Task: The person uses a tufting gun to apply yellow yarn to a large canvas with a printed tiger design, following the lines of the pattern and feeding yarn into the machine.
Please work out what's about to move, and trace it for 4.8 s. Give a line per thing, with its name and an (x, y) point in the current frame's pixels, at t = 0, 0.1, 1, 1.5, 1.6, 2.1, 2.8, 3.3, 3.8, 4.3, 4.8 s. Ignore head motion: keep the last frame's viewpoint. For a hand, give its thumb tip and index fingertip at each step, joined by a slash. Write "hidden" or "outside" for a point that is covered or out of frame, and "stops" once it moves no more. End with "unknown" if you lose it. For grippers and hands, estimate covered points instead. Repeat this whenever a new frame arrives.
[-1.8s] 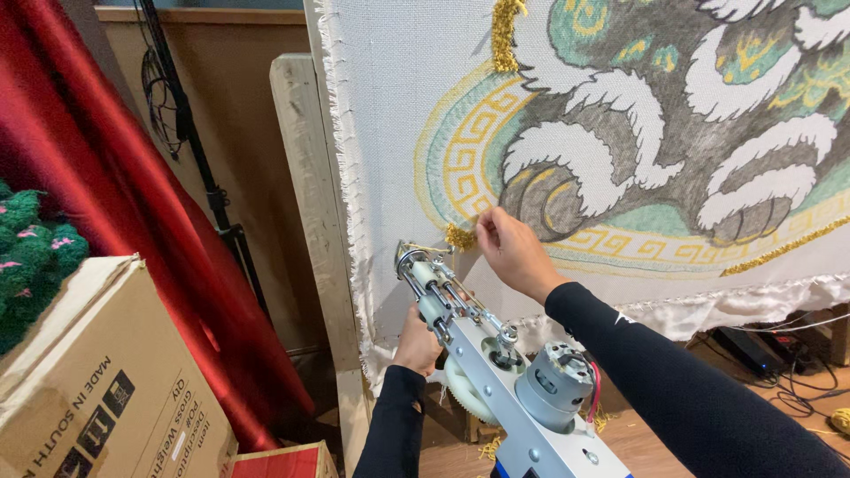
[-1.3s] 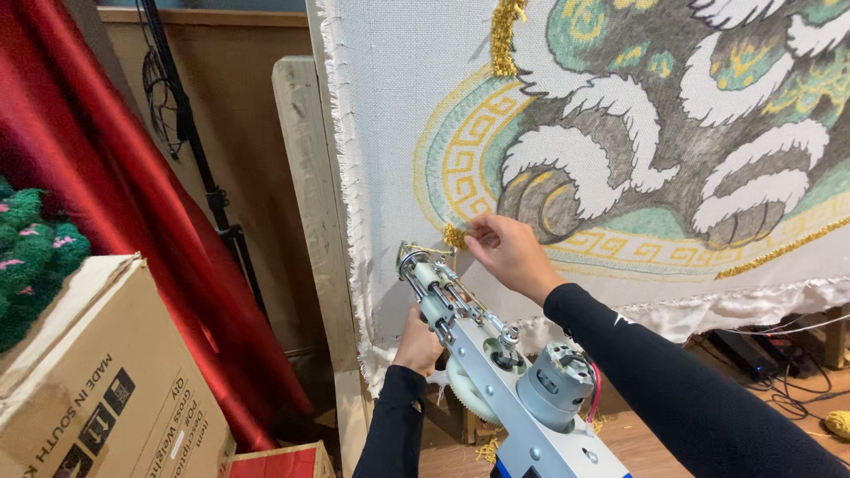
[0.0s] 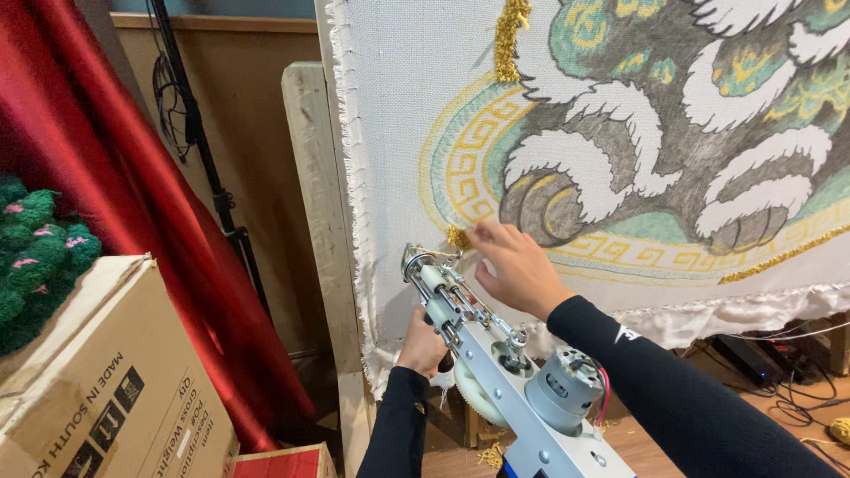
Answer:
blue and silver tufting gun: (513, 392) (513, 391) (524, 380) (506, 386) (506, 383) (501, 377) (497, 380) (485, 378) (481, 381) stops
yellow yarn strand: (437, 254) (438, 252) (466, 281) (453, 288) (450, 285) (445, 284) (447, 289) (428, 271) (427, 272) (429, 282) (431, 284)
left hand: (460, 322)/(444, 307) (459, 324)/(445, 308) (445, 322)/(438, 309) (428, 325)/(414, 322) (427, 323)/(413, 320) (422, 325)/(409, 317) (422, 323)/(415, 317) (419, 319)/(409, 307) (424, 325)/(418, 306) (418, 323)/(409, 306) (425, 323)/(419, 307)
right hand: (482, 267)/(471, 235) (482, 270)/(471, 229) (461, 258)/(460, 265) (462, 269)/(459, 274) (460, 259)/(461, 265) (456, 254)/(460, 263) (455, 266)/(459, 272) (442, 255)/(446, 259) (444, 257)/(444, 258) (442, 256)/(440, 263) (452, 253)/(463, 257)

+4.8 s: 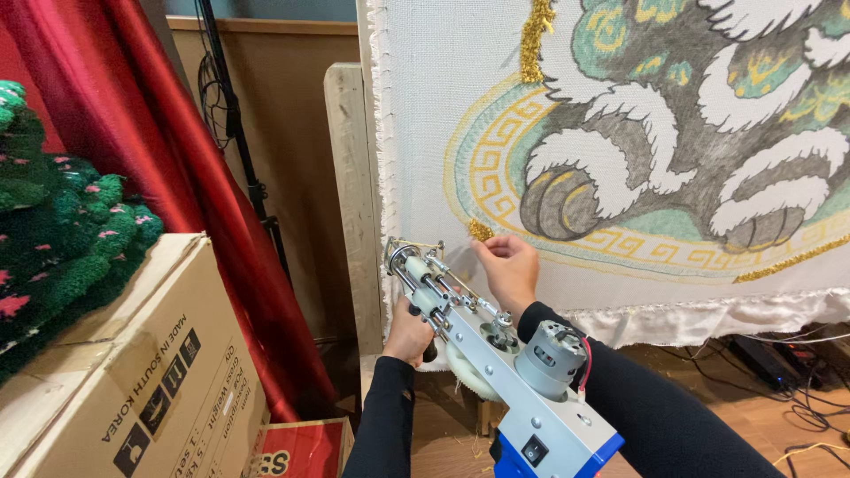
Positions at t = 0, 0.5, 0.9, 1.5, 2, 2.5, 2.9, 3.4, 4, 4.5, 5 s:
blue and silver tufting gun: (499, 365) (501, 364) (571, 327) (671, 284) (684, 297) (668, 300) (665, 299) (653, 294) (621, 297) (612, 296) (613, 288)
yellow yarn strand: (456, 272) (457, 272) (482, 306) (529, 370) (553, 363) (545, 367) (543, 362) (537, 358) (533, 345) (530, 343) (542, 359)
left hand: (449, 307)/(444, 294) (448, 308)/(449, 298) (466, 296)/(466, 292) (536, 285)/(539, 296) (567, 306)/(568, 316) (568, 306)/(557, 315) (568, 301)/(555, 311) (559, 296)/(546, 310) (522, 287)/(505, 316) (512, 280)/(493, 301) (513, 273)/(494, 295)
right hand: (475, 244)/(485, 248) (501, 254)/(508, 233) (586, 341)/(567, 330) (730, 343)/(685, 348) (727, 354)/(717, 359) (702, 355)/(698, 368) (697, 355)/(692, 364) (680, 346)/(679, 356) (628, 345)/(631, 349) (611, 344)/(611, 357) (615, 334)/(612, 347)

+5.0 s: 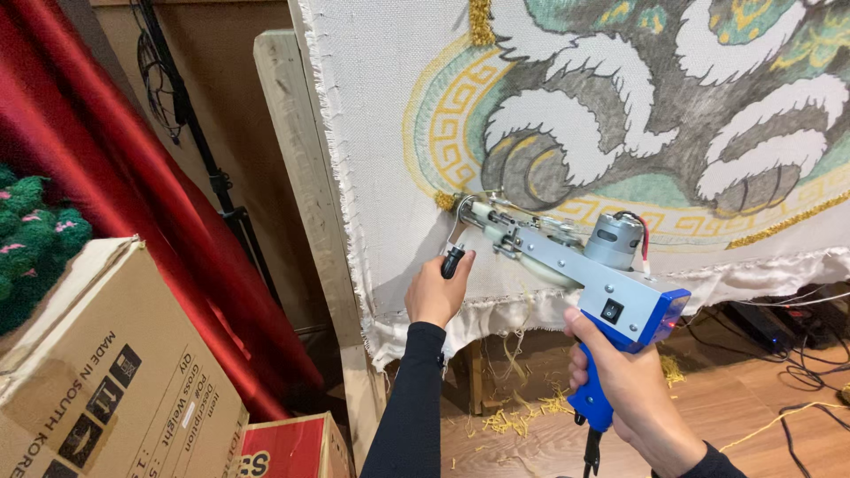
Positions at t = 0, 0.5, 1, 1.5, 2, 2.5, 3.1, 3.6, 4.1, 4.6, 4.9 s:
blue and silver tufting gun: (575, 267) (602, 270) (654, 292) (657, 290) (637, 287) (626, 280) (626, 274) (653, 265) (643, 266) (626, 268) (596, 267)
yellow yarn strand: (506, 345) (485, 347) (518, 370) (518, 371) (509, 373) (513, 363) (513, 362) (528, 363) (523, 357) (513, 357) (501, 345)
left hand: (472, 256)/(457, 280) (520, 264)/(506, 254) (546, 297)/(546, 305) (540, 288)/(548, 289) (532, 301)/(536, 307) (530, 295)/(526, 299) (525, 283)/(523, 286) (537, 278)/(533, 289) (532, 277)/(527, 289) (523, 276)/(518, 284) (502, 274)/(495, 281)
right hand: (572, 317)/(571, 331) (619, 334)/(604, 338) (690, 359)/(666, 362) (694, 351)/(666, 357) (669, 349)/(646, 357) (654, 340)/(635, 350) (656, 330)/(639, 338) (695, 319)/(669, 334) (680, 315)/(659, 331) (656, 317)/(640, 331) (610, 318)/(601, 332)

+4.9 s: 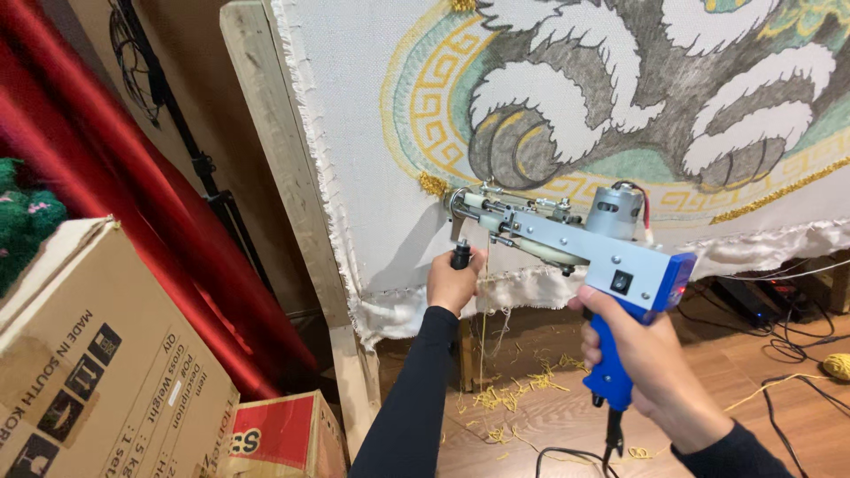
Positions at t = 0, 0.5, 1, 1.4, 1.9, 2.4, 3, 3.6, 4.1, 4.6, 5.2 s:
blue and silver tufting gun: (575, 246) (563, 243) (568, 235) (585, 237) (638, 252) (618, 264) (607, 255) (574, 246) (564, 239) (575, 238) (630, 250)
yellow yarn strand: (483, 325) (480, 317) (501, 321) (507, 315) (525, 328) (513, 336) (505, 333) (495, 315) (476, 321) (533, 322) (534, 326)
left hand: (484, 254)/(478, 262) (469, 244)/(462, 252) (469, 238)/(465, 240) (497, 241)/(489, 232) (533, 252)/(534, 259) (520, 264)/(522, 269) (515, 261)/(515, 268) (491, 246)/(490, 250) (479, 239)/(480, 247) (482, 242)/(483, 240) (537, 250)/(529, 250)
right hand: (584, 294)/(577, 308) (564, 292)/(561, 311) (566, 283)/(563, 300) (595, 289)/(581, 299) (674, 315)/(642, 321) (651, 319)/(626, 328) (636, 310)/(614, 321) (581, 291)/(570, 304) (566, 285)/(564, 303) (579, 284)/(571, 300) (670, 314)/(643, 320)

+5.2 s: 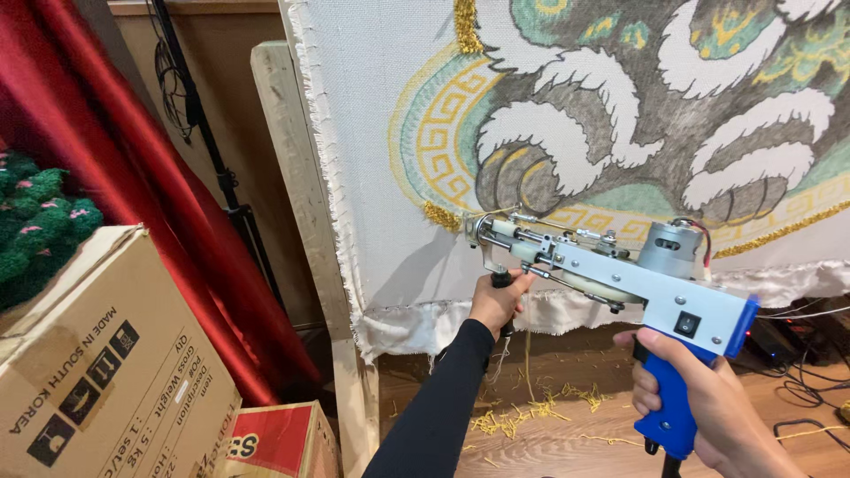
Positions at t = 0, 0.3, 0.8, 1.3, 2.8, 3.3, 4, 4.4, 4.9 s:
blue and silver tufting gun: (618, 279) (641, 281) (611, 286) (599, 278) (580, 266) (629, 276) (646, 275) (622, 282) (614, 280)
yellow yarn strand: (527, 348) (537, 347) (514, 354) (510, 348) (565, 324) (592, 336) (583, 347) (557, 357) (552, 354)
left hand: (532, 275)/(526, 275) (542, 277)/(537, 280) (526, 287)/(527, 295) (520, 282)/(518, 286) (510, 263)/(505, 265) (544, 271)/(525, 265) (556, 280)/(552, 281) (539, 292)/(542, 293) (533, 295)/(533, 303)
right hand: (649, 341)/(625, 346) (671, 340)/(644, 344) (638, 340)/(615, 348) (619, 333)/(601, 342) (592, 321)/(579, 325) (663, 340)/(642, 340) (686, 340)/(660, 342) (655, 337)/(631, 347) (644, 334)/(621, 345)

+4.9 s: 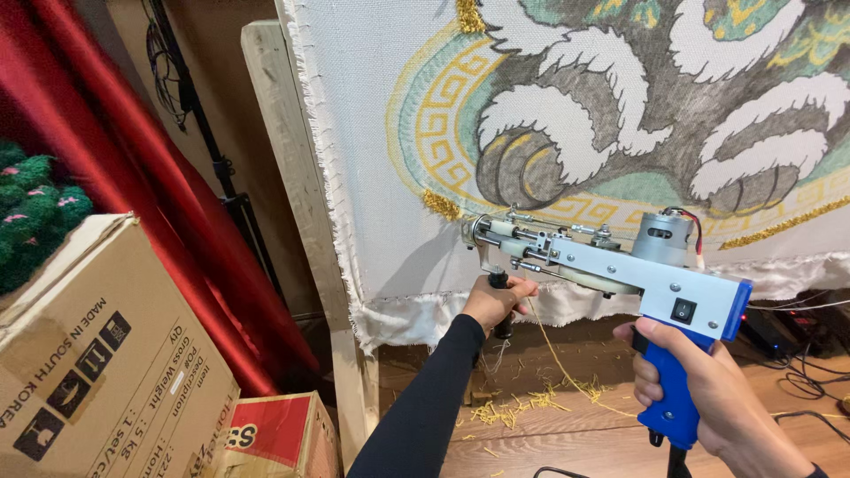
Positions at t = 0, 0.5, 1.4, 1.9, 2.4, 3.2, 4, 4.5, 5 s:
blue and silver tufting gun: (615, 270) (595, 261) (555, 260) (557, 254) (593, 259) (644, 269) (612, 272) (605, 268) (580, 258)
yellow yarn strand: (551, 345) (552, 345) (672, 377) (682, 337) (586, 328) (589, 330) (561, 345) (563, 343) (571, 340)
left hand: (532, 285)/(532, 293) (520, 273)/(519, 274) (478, 252)/(473, 263) (478, 248)/(474, 259) (520, 256)/(511, 250) (554, 259)/(550, 269) (532, 278)/(539, 283) (530, 274)/(535, 284) (510, 263)/(512, 266)
right hand: (645, 325)/(621, 336) (617, 313)/(599, 325) (552, 307)/(553, 322) (551, 302)/(553, 316) (616, 321)/(598, 324) (686, 337)/(658, 335) (642, 332)/(620, 340) (634, 325)/(612, 335) (587, 308)/(578, 319)

